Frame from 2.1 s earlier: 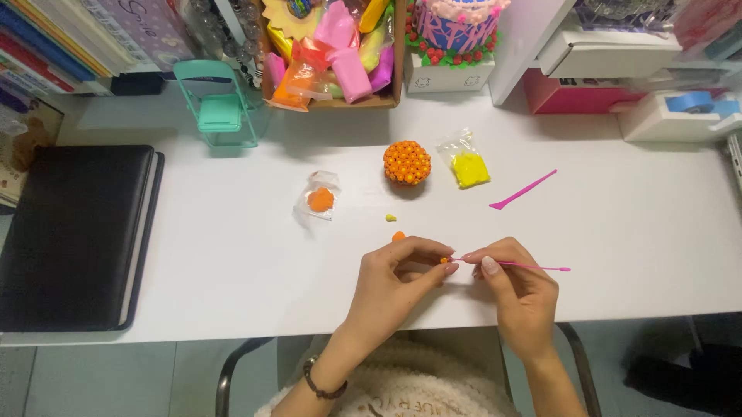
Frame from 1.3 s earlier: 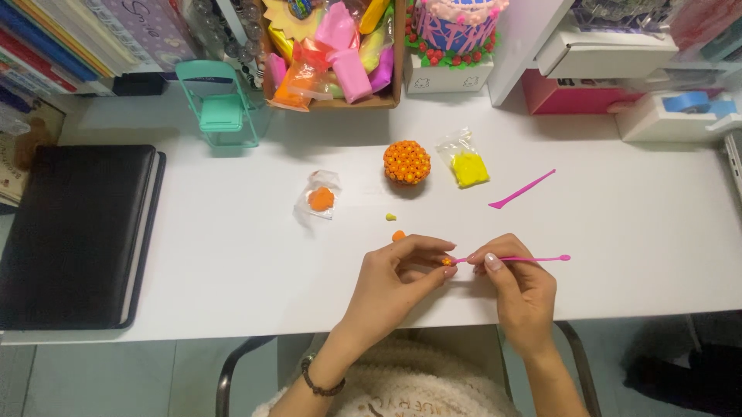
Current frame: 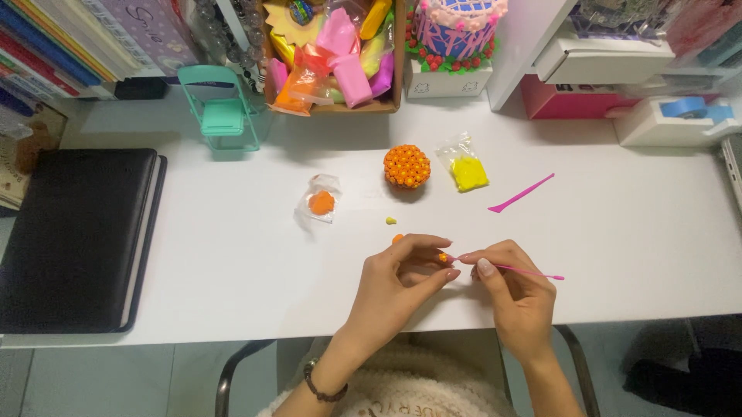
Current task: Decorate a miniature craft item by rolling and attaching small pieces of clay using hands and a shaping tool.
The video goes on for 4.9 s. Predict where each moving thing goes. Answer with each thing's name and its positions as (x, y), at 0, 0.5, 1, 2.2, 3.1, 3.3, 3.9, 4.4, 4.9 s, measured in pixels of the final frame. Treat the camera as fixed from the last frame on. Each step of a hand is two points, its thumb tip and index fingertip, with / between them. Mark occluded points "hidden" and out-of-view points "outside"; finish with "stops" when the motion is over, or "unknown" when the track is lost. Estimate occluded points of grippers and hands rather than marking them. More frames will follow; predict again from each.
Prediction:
pink clay knife tool: (508, 268) (507, 269) (509, 263) (516, 260) (523, 253) (534, 244) (508, 224) (507, 240) (501, 238)
miniature clay basket of orange flowers: (407, 167) (407, 167) (407, 167) (407, 167) (406, 165) (416, 164) (438, 189) stops
tiny orange clay flower: (444, 257) (443, 259) (446, 263) (454, 260) (464, 255) (484, 241) (445, 190) (448, 191) hidden
left hand: (457, 274)/(451, 249) (450, 267)/(447, 259) (451, 270)/(453, 258) (457, 285)/(448, 240) (403, 188)/(412, 128) (428, 187)/(426, 138) (451, 220)/(454, 167) stops
right hand: (482, 261)/(464, 261) (481, 263)/(464, 261) (489, 257)/(468, 265) (499, 256)/(477, 260) (510, 252)/(485, 257) (528, 242)/(507, 238) (482, 211)/(468, 198) (479, 220)/(472, 204) (475, 219)/(469, 205)

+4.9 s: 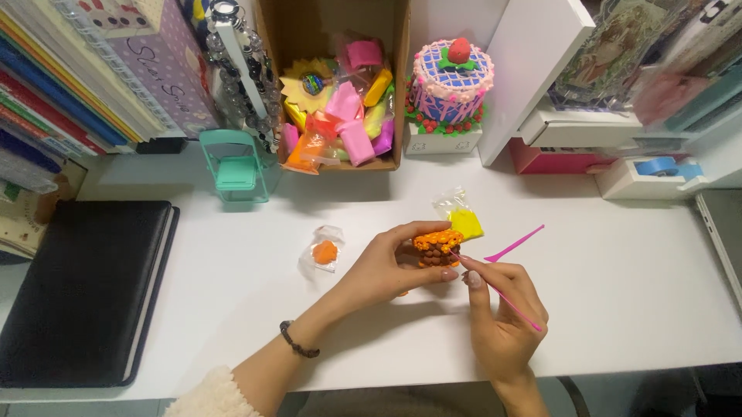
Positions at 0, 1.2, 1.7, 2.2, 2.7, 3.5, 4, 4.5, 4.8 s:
pink clay knife tool: (499, 293) (497, 291) (500, 293) (511, 298) (542, 310) (527, 302) (499, 300) (495, 288) (495, 288)
miniature clay basket of orange flowers: (438, 248) (439, 250) (440, 248) (442, 249) (437, 244) (414, 229) stops
small yellow clay lump: (394, 274) (394, 274) (394, 274) (394, 274) (394, 274) (394, 274) (394, 274) (439, 303) (442, 319)
left hand: (452, 275)/(452, 227) (454, 279)/(454, 231) (450, 259)/(454, 229) (453, 265)/(456, 231) (450, 262)/(450, 224) (426, 252)/(425, 206) (387, 275)/(390, 261) (432, 302)/(438, 307) (436, 314)/(441, 323)
right hand: (474, 274)/(468, 261) (473, 274)/(466, 261) (475, 275)/(467, 261) (486, 281)/(479, 266) (519, 292)/(509, 280) (505, 296)/(506, 273) (482, 315)/(484, 276) (449, 322)/(450, 296) (445, 319)/(443, 306)

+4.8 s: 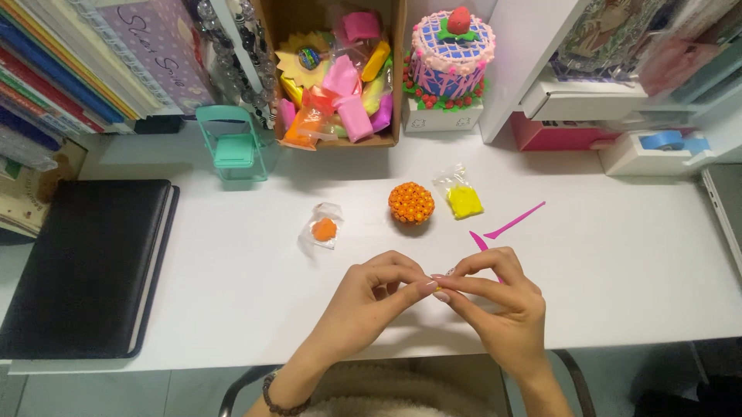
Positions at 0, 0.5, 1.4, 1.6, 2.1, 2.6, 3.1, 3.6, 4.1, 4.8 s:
small yellow clay lump: (437, 288) (412, 270) (374, 244) stops
small orange clay lump: (399, 265) (399, 265) (399, 265) (399, 265) (399, 265) (412, 274) (425, 283) (440, 294) (447, 306) (454, 307)
left hand: (432, 284)/(437, 293) (410, 269)/(415, 264) (360, 244)/(370, 225) (364, 245)/(374, 220) (401, 267)/(397, 263) (396, 262)/(395, 256) (396, 261)/(393, 259) (444, 300)/(440, 277) (450, 313)/(448, 309) (450, 307)/(451, 312)
right hand: (440, 289)/(438, 276) (460, 272)/(454, 258) (465, 296)/(452, 271) (466, 301)/(447, 270) (472, 298)/(451, 267) (468, 304)/(446, 272) (476, 290)/(457, 263) (451, 306)/(450, 284) (456, 316)/(457, 309) (466, 306)/(465, 302)

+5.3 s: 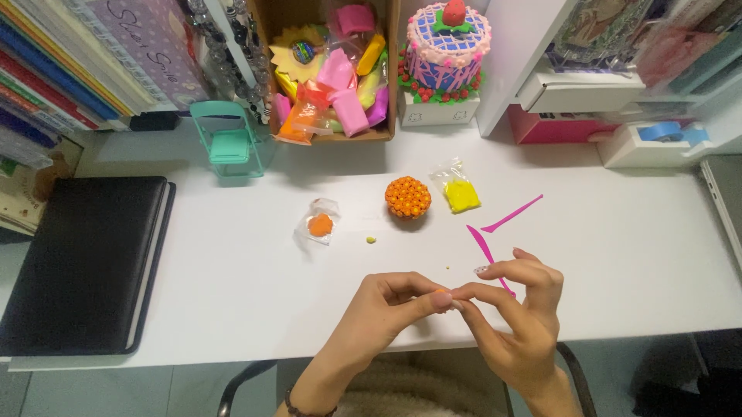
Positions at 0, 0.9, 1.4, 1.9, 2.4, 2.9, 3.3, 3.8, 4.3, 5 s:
tiny orange clay piece: hidden hidden (479, 259) (483, 263) (487, 267) (490, 270) (489, 261) (493, 262) (491, 260) hidden
left hand: (449, 296)/(451, 302) (454, 282)/(461, 292) (416, 258)/(422, 265) (400, 255)/(408, 257) stops
right hand: (456, 296)/(456, 292) (463, 282)/(462, 278) (501, 257)/(482, 255) (485, 291)/(466, 258) (477, 273)/(469, 263) (496, 271)/(490, 270) (496, 269)/(489, 261) (499, 267)/(493, 264) (497, 268)/(491, 258) (478, 279)/(465, 246)

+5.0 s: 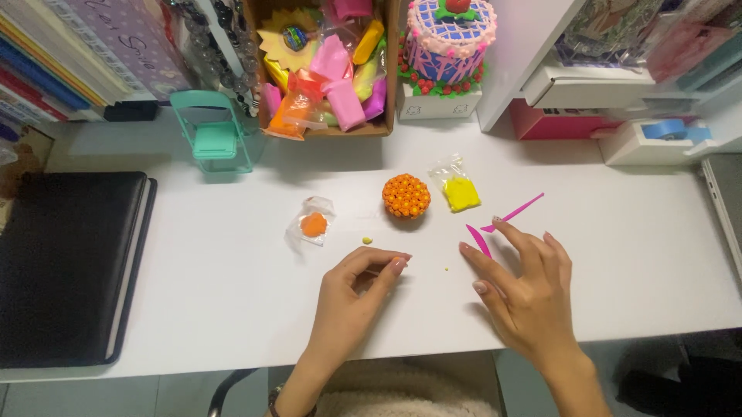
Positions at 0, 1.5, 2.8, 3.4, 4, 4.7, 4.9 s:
right hand: (478, 283)/(464, 248) (499, 305)/(480, 263) (485, 307)/(460, 261) (536, 308)/(475, 265) (528, 280)/(454, 261) (476, 274)/(458, 264) (467, 269)/(461, 266)

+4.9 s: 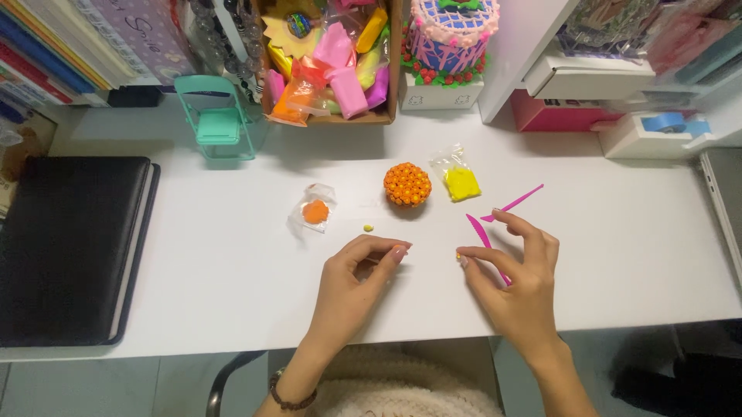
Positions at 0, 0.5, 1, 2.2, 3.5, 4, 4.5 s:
small orange clay lump: hidden (406, 248) (404, 253) (397, 251) hidden (397, 249) (384, 247)
left hand: (401, 251)/(410, 251) (399, 251)/(407, 250) (394, 249)/(409, 251) (389, 243)/(405, 254) (404, 258)/(407, 269) (392, 244)/(399, 251) (397, 251)/(392, 258)
right hand: (466, 256)/(460, 253) (458, 252)/(459, 245) (424, 267)/(424, 241) (439, 243)/(442, 232) (408, 267)/(408, 260) (447, 246)/(442, 240) (458, 266)/(424, 242)

